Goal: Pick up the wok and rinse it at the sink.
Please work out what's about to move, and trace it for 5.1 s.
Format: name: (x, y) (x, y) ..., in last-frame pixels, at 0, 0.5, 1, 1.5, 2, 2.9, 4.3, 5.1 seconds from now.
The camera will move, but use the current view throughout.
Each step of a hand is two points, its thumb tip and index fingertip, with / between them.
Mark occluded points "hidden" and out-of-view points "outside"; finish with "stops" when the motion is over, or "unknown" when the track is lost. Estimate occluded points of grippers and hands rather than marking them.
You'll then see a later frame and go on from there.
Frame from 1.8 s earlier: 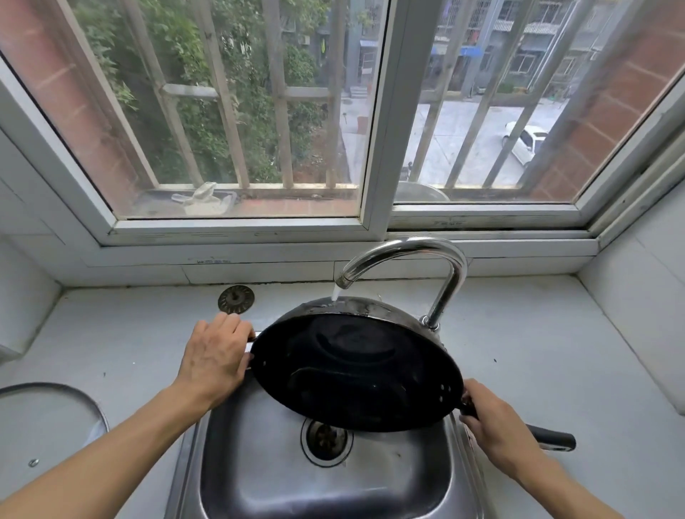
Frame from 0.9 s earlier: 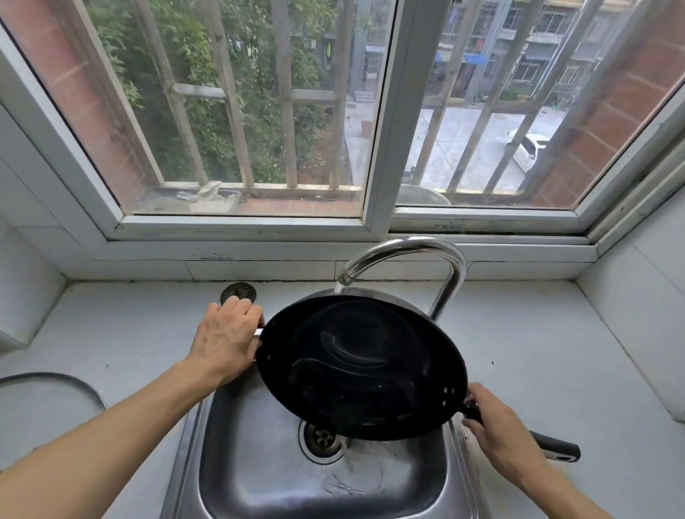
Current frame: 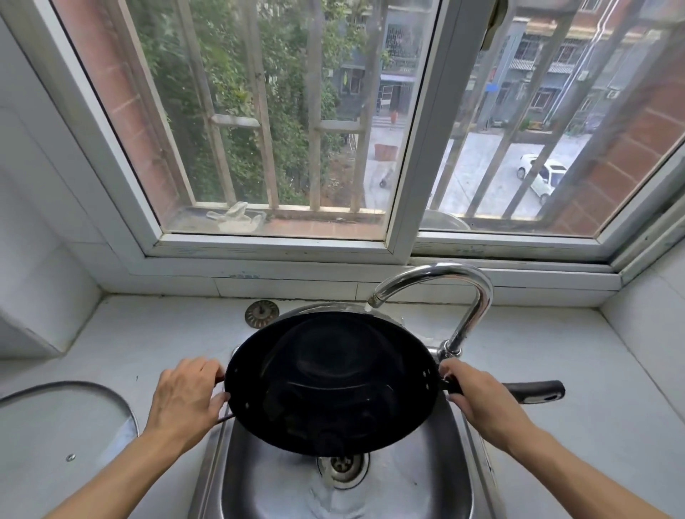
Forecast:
black wok with long handle: (333, 381) (312, 379) (312, 387) (342, 386) (366, 404) (335, 438) (337, 449) (340, 446)
left hand: (220, 411)/(216, 392) (206, 421)/(195, 408) (204, 428)/(192, 414) (229, 412)/(223, 396) (258, 398)/(251, 389) (228, 407)/(232, 396) (238, 404)/(242, 393) (244, 413)/(232, 403)
right hand: (450, 401)/(442, 379) (435, 372)/(426, 350) (433, 384)/(427, 364) (464, 405)/(460, 382) (488, 424)/(480, 396) (453, 418)/(433, 370) (429, 412)/(413, 380) (395, 347)/(405, 336)

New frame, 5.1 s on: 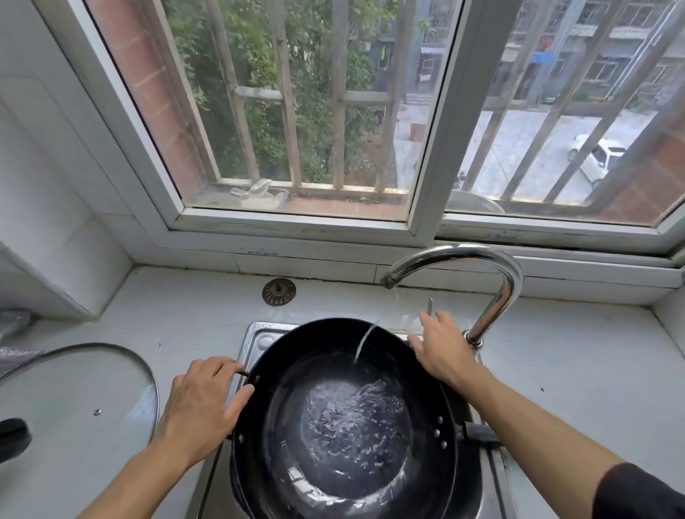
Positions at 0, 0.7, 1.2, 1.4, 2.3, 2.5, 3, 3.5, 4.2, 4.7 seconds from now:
black wok with long handle: (345, 428) (344, 441) (345, 440) (346, 437) (350, 475) (343, 481) (343, 486) (347, 474) (366, 460) outside
left hand: (250, 387)/(242, 376) (213, 435)/(252, 393) (207, 417)/(227, 421) (204, 419)/(224, 425) (163, 463)/(205, 459) (150, 465)/(195, 456) (153, 471)/(194, 459) (171, 445)/(207, 441) (129, 491)/(223, 405) outside/(256, 446)
right hand: (410, 334)/(422, 323) (465, 472)/(452, 411) (463, 466)/(439, 417) (471, 445)/(444, 411) (503, 460)/(483, 441) (500, 457)/(480, 439) (503, 452)/(483, 445) (508, 457)/(486, 446) (527, 427)/(517, 405) (560, 485)/(554, 470)

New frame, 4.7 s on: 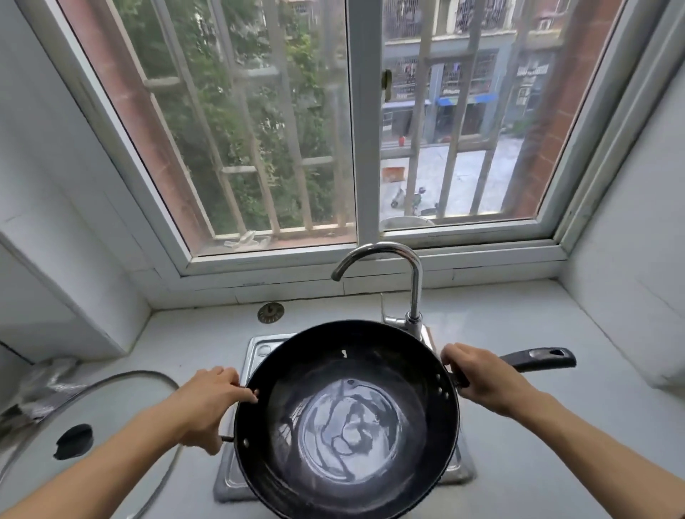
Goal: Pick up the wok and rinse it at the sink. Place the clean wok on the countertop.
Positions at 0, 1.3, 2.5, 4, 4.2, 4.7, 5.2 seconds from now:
left hand: (218, 444)/(262, 394) outside unknown

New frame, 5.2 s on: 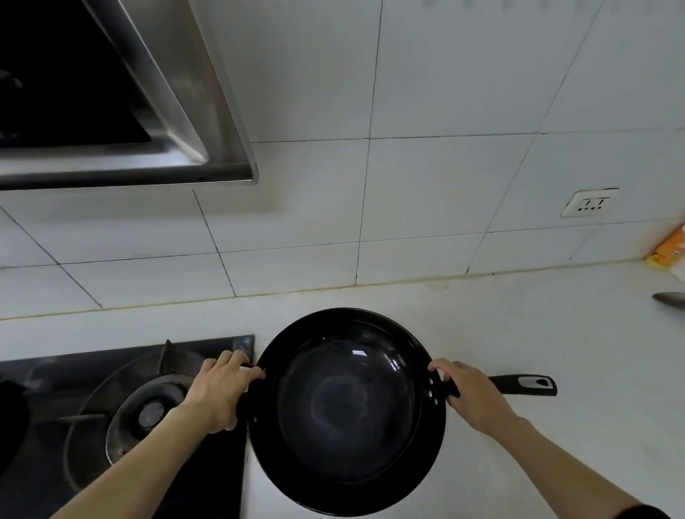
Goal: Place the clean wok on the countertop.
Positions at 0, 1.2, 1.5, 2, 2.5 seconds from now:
black wok with long handle: (347, 411) (354, 391) (356, 390) (348, 399) (318, 411)
left hand: (231, 416)/(264, 368) (330, 422)/(318, 407) (319, 444)/(304, 434) (299, 478)/(290, 457) (256, 474)/(252, 448)
right hand: (450, 398)/(429, 371) (422, 493)/(432, 438) (415, 491)/(421, 456) (398, 512)/(414, 462) (369, 499)/(374, 494)

